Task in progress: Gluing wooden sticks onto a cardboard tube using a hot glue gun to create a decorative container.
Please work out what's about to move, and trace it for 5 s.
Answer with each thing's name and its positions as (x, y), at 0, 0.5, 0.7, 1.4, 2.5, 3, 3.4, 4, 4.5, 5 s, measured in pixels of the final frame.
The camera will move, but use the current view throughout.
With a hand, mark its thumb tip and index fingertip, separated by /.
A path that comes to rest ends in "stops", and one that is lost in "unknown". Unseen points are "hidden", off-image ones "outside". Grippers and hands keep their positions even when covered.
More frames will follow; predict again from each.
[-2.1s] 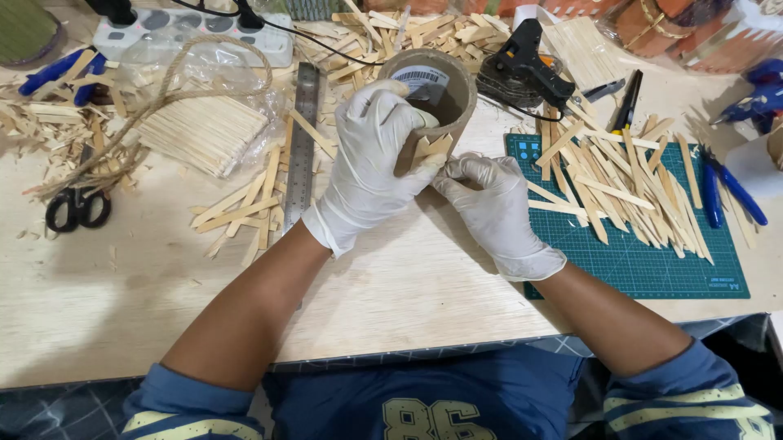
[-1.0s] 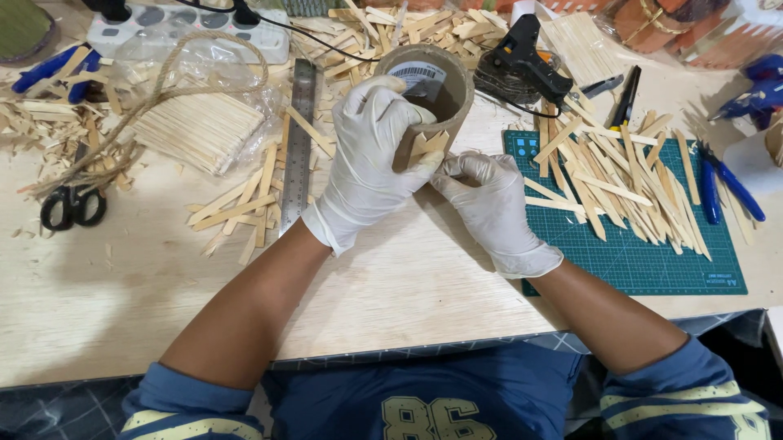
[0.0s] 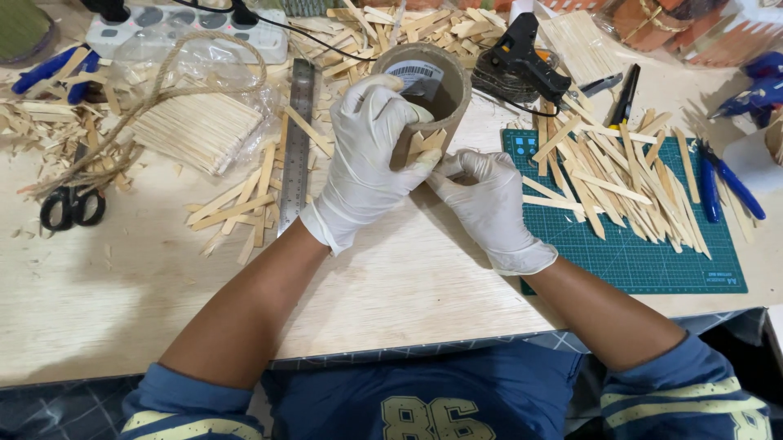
pointed wooden stick: hidden hidden hidden hidden hidden hidden hidden hidden (583, 140) (554, 156)
left hand: (436, 148)/(423, 121) (438, 148)/(423, 121) (439, 156)/(421, 123) (439, 173)/(419, 118) (419, 186)/(424, 114) (441, 197)/(408, 90) (438, 197)/(408, 91) (435, 188)/(405, 90) (429, 169)/(406, 99) (427, 185)/(409, 90)
right hand: (424, 170)/(433, 185) (424, 175)/(434, 177) (424, 175)/(435, 172) (422, 168)/(432, 169) (428, 166)/(442, 164) (520, 142)/(523, 141) (610, 201)/(604, 184) (543, 207)/(541, 200) (580, 144)/(580, 139) (580, 134)/(592, 99)

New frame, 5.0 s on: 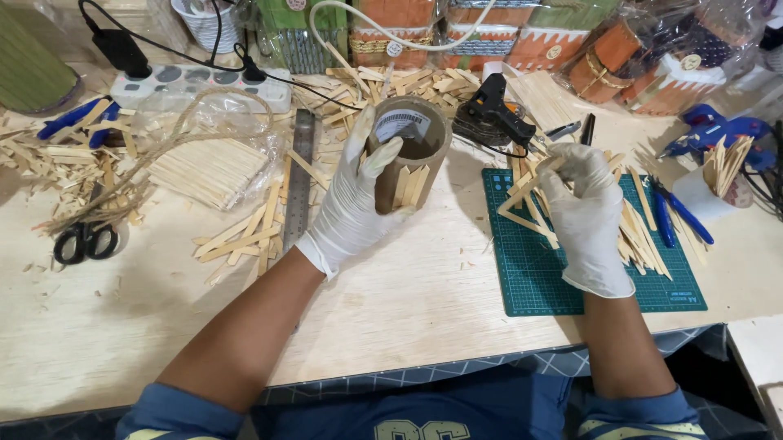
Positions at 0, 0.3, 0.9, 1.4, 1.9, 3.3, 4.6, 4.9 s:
pointed wooden stick: (526, 189) (476, 211) (504, 209) (575, 251) stops
pointed wooden stick: hidden hidden hidden hidden hidden (652, 244) (452, 197) (433, 190)
right hand: (546, 171)/(553, 142) (484, 214)/(486, 205) (528, 208)/(526, 198) (612, 224)/(614, 205) (649, 219)/(643, 209) (648, 244)/(646, 242) (451, 193)/(440, 197) (431, 196)/(435, 192)

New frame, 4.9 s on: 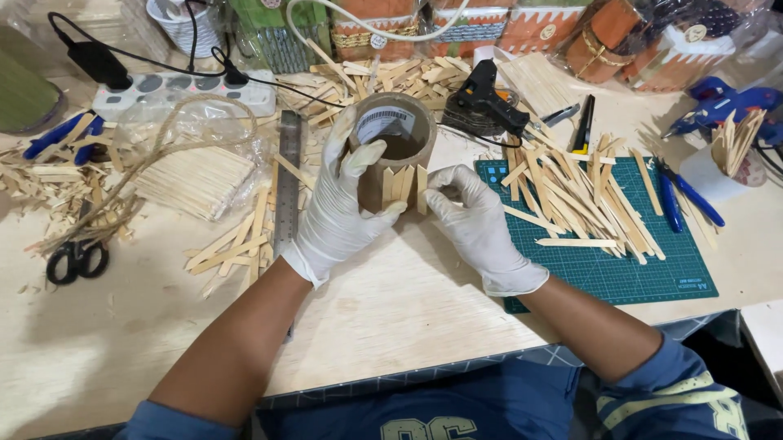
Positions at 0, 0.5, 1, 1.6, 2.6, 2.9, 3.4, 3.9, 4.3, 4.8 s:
black hot glue gun: (486, 98) (486, 98) (486, 98) (486, 98) (486, 98) (486, 98) (486, 98) (475, 93) (551, 83) (509, 131)
pointed wooden stick: (422, 189) (413, 187) (414, 185) (414, 185) (444, 194) (444, 204) (448, 194) (455, 203) (447, 204) (421, 185)
left hand: (407, 200)/(383, 139) (410, 201)/(383, 139) (412, 197)/(382, 138) (407, 198)/(382, 140) (412, 213)/(397, 176) (418, 230)/(415, 238) (427, 232)/(422, 244) (424, 235)/(423, 234) (425, 241)/(433, 240) (413, 223)/(417, 220)
right hand: (420, 196)/(424, 192) (417, 193)/(419, 187) (413, 191)/(417, 186) (416, 191)/(419, 186) (454, 184)/(449, 188) (448, 213)/(448, 216) (515, 121)/(529, 90) (479, 117)/(496, 91) (557, 94)/(540, 95) (506, 145)/(501, 152)

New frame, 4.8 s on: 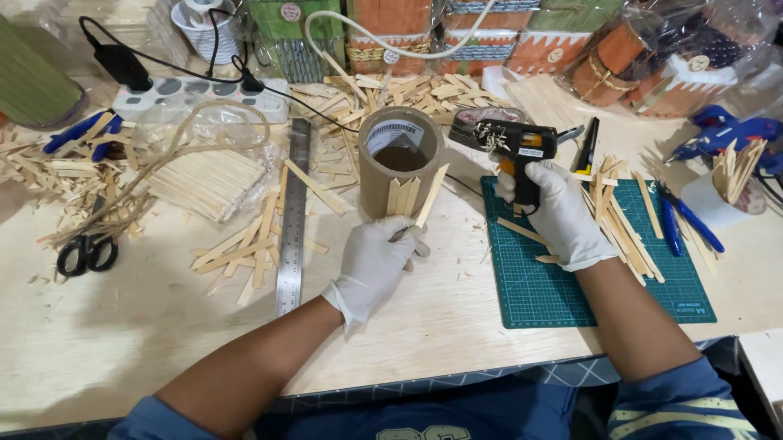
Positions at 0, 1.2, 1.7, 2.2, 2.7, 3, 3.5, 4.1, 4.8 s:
black hot glue gun: (519, 149) (490, 194) (490, 193) (489, 193) (489, 193) (489, 192) (486, 195) (496, 174) (490, 114)
pointed wooden stick: (431, 198) (431, 204) (432, 203) (433, 202) (432, 203) (431, 203) (427, 207) (436, 214) (445, 219)
left hand: (421, 234)/(425, 232) (421, 237)/(426, 231) (421, 239)/(426, 233) (423, 239)/(428, 233) (424, 238)/(428, 232) (423, 241)/(427, 232) (423, 240)/(426, 240) (425, 247)/(427, 243) (424, 258)/(430, 256)
right hand: (515, 163)/(510, 169) (484, 206)/(485, 212) (484, 206)/(485, 213) (482, 204)/(487, 212) (483, 202)/(494, 215) (482, 199)/(493, 212) (464, 205)/(491, 204) (481, 192)/(487, 182) (495, 137)/(520, 104)

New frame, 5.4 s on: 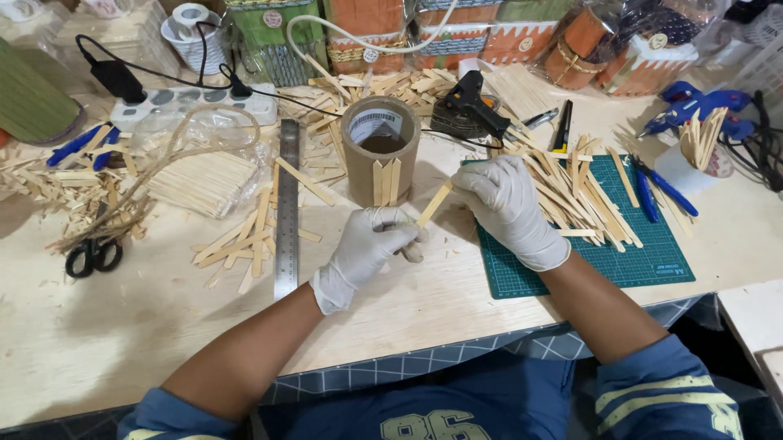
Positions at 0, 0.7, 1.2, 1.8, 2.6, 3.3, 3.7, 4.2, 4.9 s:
pointed wooden stick: (436, 203) (411, 181) (407, 182) (408, 176) (407, 178) (407, 176) (406, 173) (401, 170) (399, 171)
left hand: (426, 236)/(428, 240) (424, 196)/(388, 127) (415, 194)/(388, 142) (406, 177)/(387, 148) (405, 177)/(385, 149) (402, 178)/(386, 151) (402, 177)/(385, 152) (400, 177)/(383, 150) (400, 181)/(384, 142)
right hand: (452, 184)/(455, 181) (408, 214)/(406, 207) (407, 204)/(406, 203) (403, 209)/(410, 206) (412, 200)/(417, 206) (411, 197)/(413, 201) (428, 168)/(433, 167) (396, 165)/(399, 139) (397, 164)/(399, 143)

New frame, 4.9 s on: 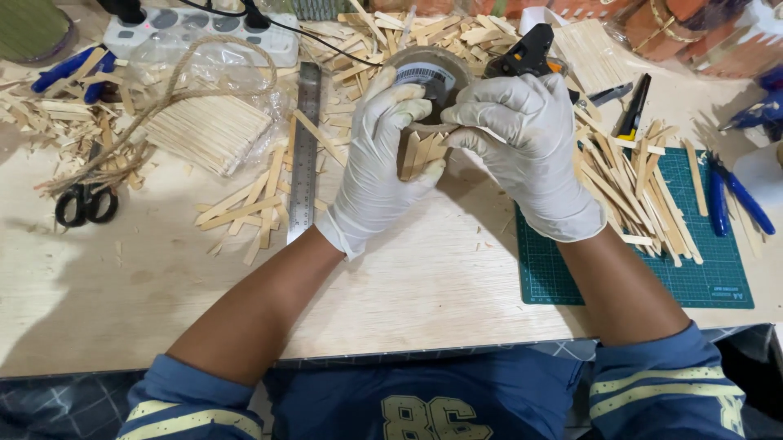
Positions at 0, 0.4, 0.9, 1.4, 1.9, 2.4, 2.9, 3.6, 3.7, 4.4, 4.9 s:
cardboard tube: (426, 112) (428, 112) (425, 112) (427, 114) (425, 112) (426, 115) (433, 128) (437, 128) (438, 127) (443, 121) (445, 123)
pointed wooden stick: (440, 147) (443, 146) (439, 147) (440, 148) (439, 148) (439, 148) (428, 167) (432, 167) (435, 166) (449, 162) (449, 163)
left hand: (438, 156)/(426, 107) (447, 156)/(427, 110) (438, 153)/(423, 103) (447, 156)/(422, 103) (442, 150)/(421, 98) (434, 155)/(426, 105) (445, 174)/(415, 125) (440, 185)/(419, 93) (440, 179)/(418, 93) (436, 160)/(418, 89) (440, 163)/(420, 90)
right hand: (439, 138)/(446, 110) (443, 144)/(449, 107) (440, 138)/(447, 114) (440, 152)/(446, 112) (438, 145)/(446, 113) (442, 139)/(446, 114) (475, 149)/(477, 77) (470, 156)/(470, 87) (474, 151)/(472, 83) (487, 138)/(486, 62) (491, 139)/(487, 63)

